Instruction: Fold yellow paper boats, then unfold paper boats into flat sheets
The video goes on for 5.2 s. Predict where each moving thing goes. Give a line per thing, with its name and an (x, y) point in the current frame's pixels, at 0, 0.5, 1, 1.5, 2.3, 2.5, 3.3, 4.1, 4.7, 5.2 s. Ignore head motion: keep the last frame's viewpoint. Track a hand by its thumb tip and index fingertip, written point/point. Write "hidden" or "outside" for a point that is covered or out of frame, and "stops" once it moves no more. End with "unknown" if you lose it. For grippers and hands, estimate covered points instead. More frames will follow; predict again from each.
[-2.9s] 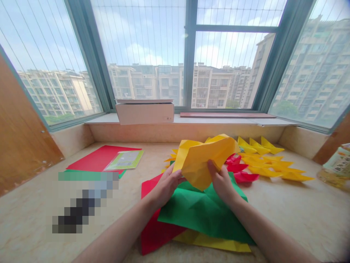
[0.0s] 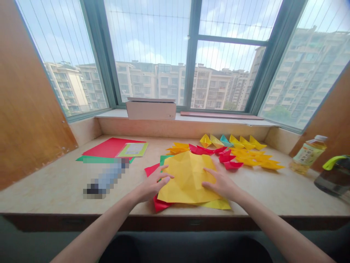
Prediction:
large creased golden-yellow paper sheet: (189, 178) (178, 181) (179, 182) (195, 189) (199, 183) (198, 178) (202, 176) (202, 166) (193, 165) (189, 181)
stack of green, red and yellow creased sheets: (164, 179) (172, 188) (175, 188) (191, 190) (198, 190) (199, 185) (206, 159) (205, 160) (196, 160) (190, 184)
left hand: (170, 179)/(173, 179) (155, 183)/(162, 171) (160, 182)/(161, 171) (172, 184)/(174, 174) (172, 181)/(176, 168) unknown
right hand: (203, 183)/(205, 169) (195, 183)/(193, 165) (201, 170)/(198, 155) (220, 188)/(217, 169) (215, 176)/(211, 175) (218, 174)/(211, 168) (222, 171)/(220, 162) (226, 158)/(220, 153) (219, 164)/(219, 158) (214, 172)/(214, 163)

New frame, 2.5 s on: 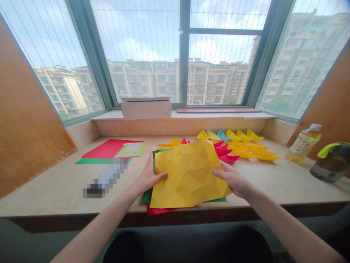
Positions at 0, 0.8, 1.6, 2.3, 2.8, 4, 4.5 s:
large creased golden-yellow paper sheet: (189, 174) (193, 171) (190, 162) (185, 162) (184, 178) (181, 181) (184, 176)
stack of green, red and yellow creased sheets: (186, 180) (192, 155) (190, 157) (185, 157) (184, 180) (182, 183) (184, 183)
right hand: (211, 169)/(206, 163) (215, 166)/(215, 157) (219, 152)/(214, 149) (213, 159)/(213, 153) (210, 167)/(210, 158) (186, 171)/(190, 163) (182, 178)/(188, 162)

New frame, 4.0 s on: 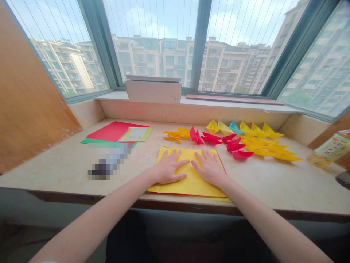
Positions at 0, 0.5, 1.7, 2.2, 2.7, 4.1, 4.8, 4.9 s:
stack of green, red and yellow creased sheets: (189, 177) (232, 173) stops
lemon-yellow origami boat paper: (213, 127) (213, 127) (210, 123) (208, 115) (197, 133) (200, 134) (198, 131) (198, 131)
left hand: (186, 178)/(188, 163) (197, 154)/(201, 153) (207, 162)/(211, 162) (210, 160)/(215, 161) (195, 136)/(193, 128) (201, 143)/(197, 137) (196, 136)/(193, 137) (195, 135)/(194, 137)
right hand: (192, 163)/(196, 154) (187, 169)/(194, 153) (206, 133)/(207, 130) (215, 120)/(214, 123) (212, 141)/(209, 140) (209, 149)/(208, 150) (215, 142)/(210, 145) (216, 142)/(212, 145)

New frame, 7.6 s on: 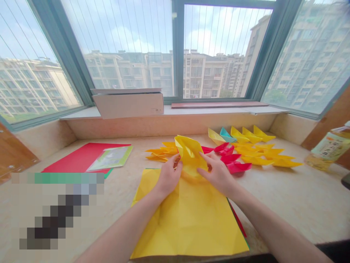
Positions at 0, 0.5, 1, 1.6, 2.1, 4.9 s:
lemon-yellow origami boat paper: (190, 156) (184, 156) (186, 152) (190, 161) (198, 168) (198, 151)
left hand: (185, 161)/(185, 155) (179, 164)/(180, 158) (182, 158)/(184, 157) (184, 162)/(189, 159) (192, 168)/(198, 164) (188, 160)/(188, 164)
right hand: (198, 169)/(198, 153) (204, 163)/(204, 165) (223, 148)/(221, 151) (207, 163)/(200, 156) (214, 159)/(206, 151) (201, 167)/(195, 167)

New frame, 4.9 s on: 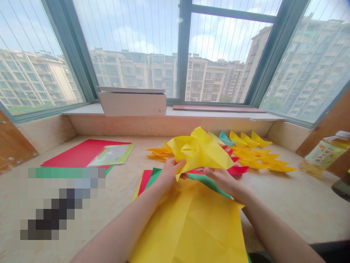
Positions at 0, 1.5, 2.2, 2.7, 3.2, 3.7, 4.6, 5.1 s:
lemon-yellow origami boat paper: (199, 152) (199, 155) (191, 150) (194, 161) (200, 154) (199, 154) (200, 143) (194, 152)
left hand: (189, 159)/(189, 164) (191, 169)/(198, 156) (187, 162)/(176, 141) (181, 168)/(186, 160) (180, 165)/(189, 162) (188, 167)/(184, 151) (203, 178)/(200, 167) (181, 154)/(182, 149)

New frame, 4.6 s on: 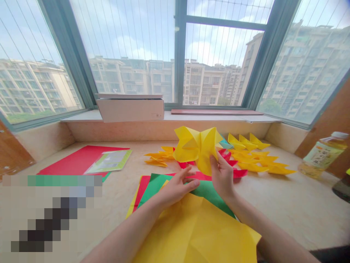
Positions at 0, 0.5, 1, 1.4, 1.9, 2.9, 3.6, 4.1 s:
large creased golden-yellow paper sheet: (196, 232) (196, 232) (196, 232) (196, 232) (196, 232) (196, 232) (195, 230) (181, 240)
lemon-yellow origami boat paper: (198, 148) (191, 157) (188, 155) (189, 159) (191, 162) (207, 152) (238, 140) (195, 197)
left hand: (201, 183)/(198, 172) (179, 159)/(180, 153) (174, 155)/(173, 151) (179, 162)/(169, 144) (181, 164)/(183, 151) unknown
right hand: (211, 158)/(211, 148) (196, 168)/(193, 164) (200, 162)/(203, 150) (196, 170)/(204, 150) (209, 157)/(204, 151) (226, 147)/(225, 142) (249, 150)/(251, 137) (193, 232)/(180, 220)

